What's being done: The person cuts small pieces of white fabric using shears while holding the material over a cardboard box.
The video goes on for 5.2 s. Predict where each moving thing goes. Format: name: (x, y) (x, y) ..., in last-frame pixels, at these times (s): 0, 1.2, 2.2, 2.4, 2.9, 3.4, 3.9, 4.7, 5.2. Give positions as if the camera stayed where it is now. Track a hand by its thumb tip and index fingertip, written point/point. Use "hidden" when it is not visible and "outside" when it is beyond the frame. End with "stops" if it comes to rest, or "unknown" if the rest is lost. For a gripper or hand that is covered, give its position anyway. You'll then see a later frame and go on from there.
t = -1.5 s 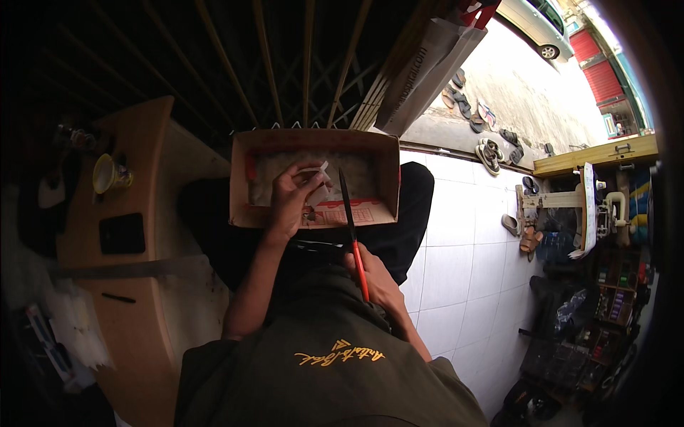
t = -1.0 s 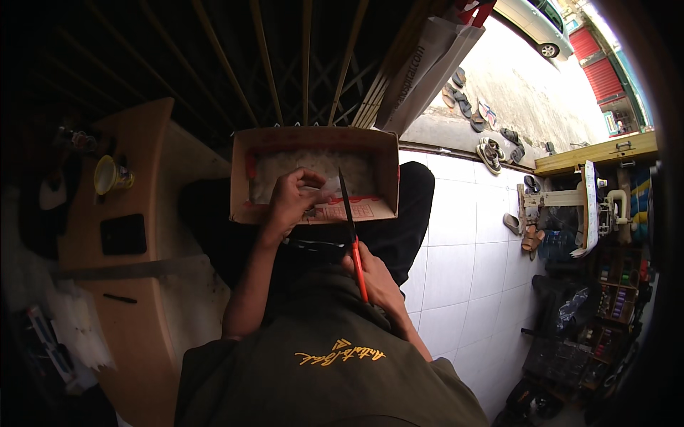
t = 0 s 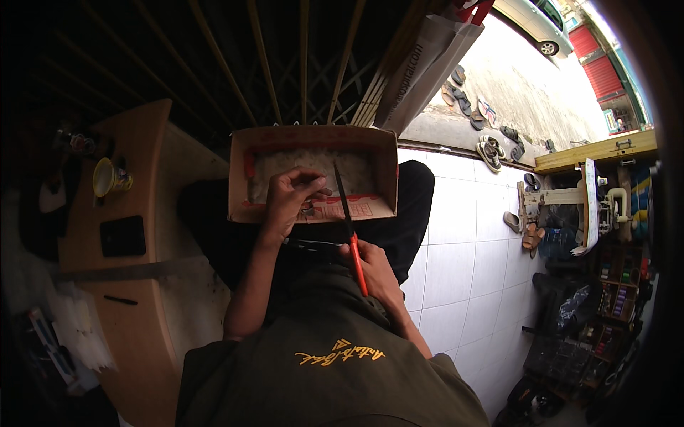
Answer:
orange-handled shears: (351, 231) (349, 231) (348, 228) (356, 231) (379, 214) (388, 199) (391, 197) (380, 219) (370, 223)
left hand: (323, 181)/(324, 177) (331, 185)/(331, 179) (331, 187)/(329, 182) (325, 177)/(323, 171) (203, 333)/(208, 313) (94, 337)/(72, 334) (87, 334)/(74, 326) (111, 354)/(105, 347) (308, 260)/(303, 255)
right hand: (339, 247)/(349, 256) (333, 249)/(352, 248) (336, 245)/(350, 251) (347, 250)/(352, 255) (393, 209)/(371, 220) (391, 204)/(377, 206) (384, 208)/(380, 213) (386, 227)/(374, 245) (359, 232)/(366, 249)

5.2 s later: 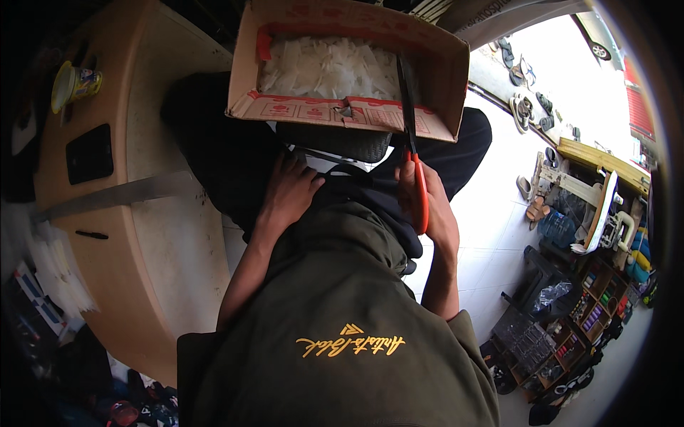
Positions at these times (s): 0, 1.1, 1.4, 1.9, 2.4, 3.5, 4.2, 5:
orange-handled shears: (411, 147) (423, 152) (417, 151) (396, 160) (397, 156) (376, 145) (379, 144) (379, 154)
small white fabric piece: hidden hidden hidden hidden (288, 64) (374, 79) (372, 67) (374, 63)
left hand: (318, 178)/(312, 171) (325, 200)/(321, 181) (341, 206)/(341, 189) (292, 90)/(298, 63) (299, 70)/(289, 57) (371, 72)/(366, 63) (364, 69)/(363, 58) (362, 67)/(359, 57)
right hand: (400, 156)/(397, 178) (420, 166)/(398, 178) (410, 157)/(401, 189) (392, 172)/(378, 190) (384, 171)/(380, 186) (356, 165)/(371, 175) (363, 160)/(378, 167) (365, 176)/(374, 185)

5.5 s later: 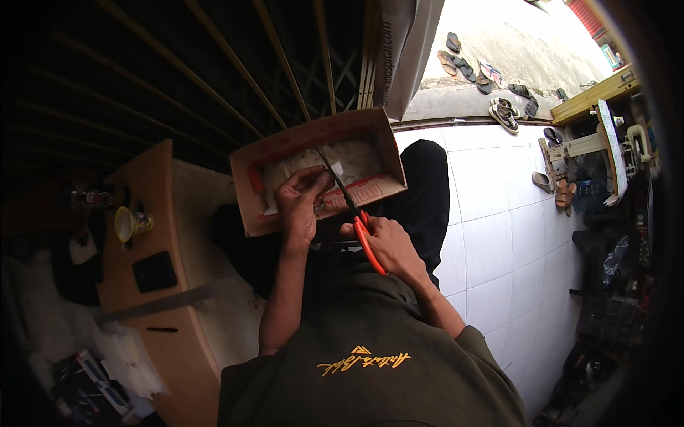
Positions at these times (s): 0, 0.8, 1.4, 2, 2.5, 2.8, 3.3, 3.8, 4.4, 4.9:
orange-handled shears: (354, 212) (377, 225) (379, 229) (361, 232) (361, 221) (365, 231) (355, 214) (369, 233) (355, 219) (367, 230)
bunch of white fabric strips: hidden hidden (286, 169) (305, 170) (321, 176) stops
left hand: (324, 175)/(322, 168) (293, 190)/(291, 170) (278, 173)/(274, 165) (307, 174)/(301, 170) (323, 180)/(315, 181) (324, 178)/(316, 178) (323, 178)/(315, 178) (321, 176)/(314, 173) (325, 179)/(319, 170) (324, 175)/(320, 170)
right hand: (344, 228)/(372, 240) (365, 251)/(377, 243) (378, 250)/(376, 250) (354, 260)/(366, 245) (354, 243)/(368, 243) (357, 252)/(372, 251) (348, 231)/(367, 238) (359, 260)/(372, 248) (346, 243)/(367, 239) (359, 250)/(369, 253)

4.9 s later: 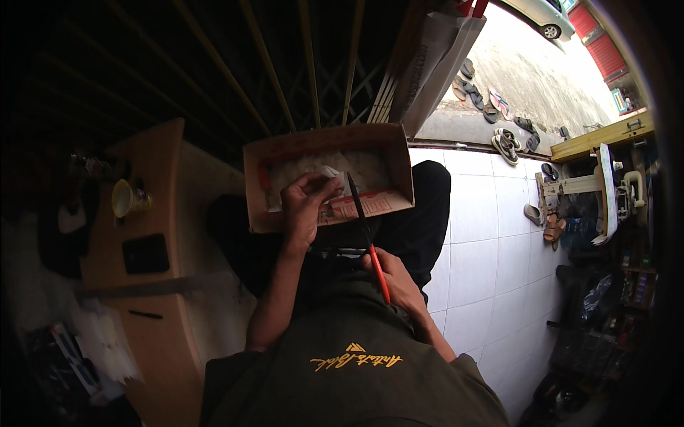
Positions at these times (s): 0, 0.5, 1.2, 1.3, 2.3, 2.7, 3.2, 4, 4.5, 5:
orange-handled shears: (369, 240) (358, 227) (364, 237) (363, 237) (356, 226) (362, 237) (360, 235) (356, 233) (379, 247) (381, 245)
bunch of white fabric strips: (332, 176) (331, 174) (332, 180) (332, 180) (326, 189) (331, 189) (330, 187) hidden hidden hidden
left hand: (335, 181)/(331, 176) (335, 183)/(332, 176) (333, 180)/(330, 175) (333, 180)/(330, 174) (328, 183)/(325, 186) (330, 183)/(332, 197) (326, 177)/(334, 192) (314, 185)/(309, 201) (331, 167)/(337, 159) (319, 172)/(314, 167)
right hand: (360, 258)/(366, 262) (348, 246)/(363, 246) (352, 257)/(365, 256) (351, 255)/(364, 254) (344, 246)/(366, 256) (354, 252)/(362, 257) (351, 254)/(362, 254) (350, 249)/(364, 263) (375, 265)/(370, 265) (375, 261)/(376, 264)

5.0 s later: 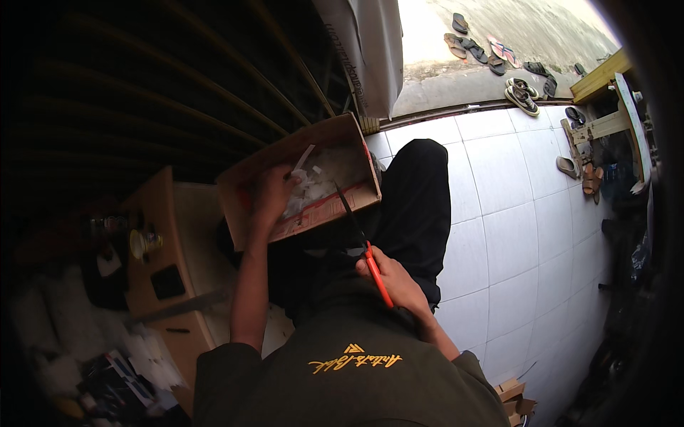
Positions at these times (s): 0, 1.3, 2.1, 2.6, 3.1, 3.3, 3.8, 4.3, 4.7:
orange-handled shears: (366, 243) (374, 244) (381, 232) (383, 227) (382, 231) (382, 232) (395, 227) (398, 222) (398, 221)
right hand: (357, 262)/(366, 262) (358, 257)/(370, 257) (372, 249)/(378, 262) (375, 245)/(379, 258) (368, 250)/(378, 259) (369, 249)/(375, 256) (394, 250)/(384, 238) (404, 233)/(391, 235) (404, 233)/(390, 236)

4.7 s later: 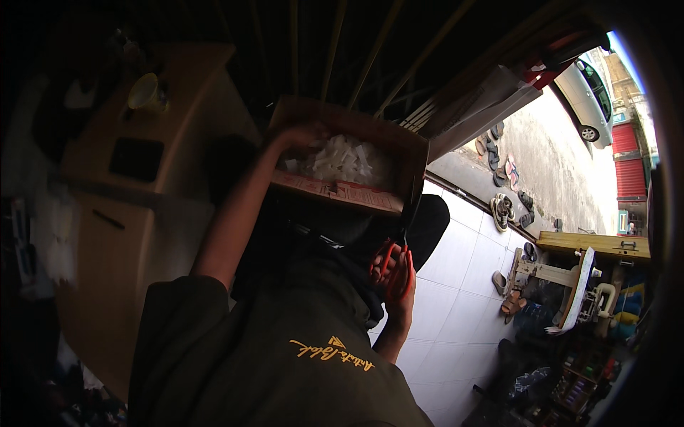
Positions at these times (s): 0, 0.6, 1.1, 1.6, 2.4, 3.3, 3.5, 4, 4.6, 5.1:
orange-handled shears: (404, 239) (406, 237) (404, 238) (402, 246) (386, 238) (359, 224) (360, 218) (361, 224) (358, 219) (358, 238)
small white fabric piece: hidden hidden hidden hidden (310, 146) (351, 167) stops
left hand: (326, 138)/(329, 136) (306, 137)/(310, 132) (307, 144)/(315, 137) (304, 151)/(316, 142) (313, 145)/(311, 135) (353, 168)/(353, 159) (354, 172)/(354, 164) (353, 166)/(354, 160) (351, 170)/(353, 162) (350, 162)/(353, 156)
right hand: (405, 252)/(388, 248) (409, 250)/(389, 241) (409, 251)/(387, 242) (407, 258)/(387, 257) (384, 253)/(377, 248) (343, 245)/(358, 231) (344, 240)/(357, 230) (348, 240)/(355, 239) (343, 235)/(358, 231) (338, 259)/(356, 251)

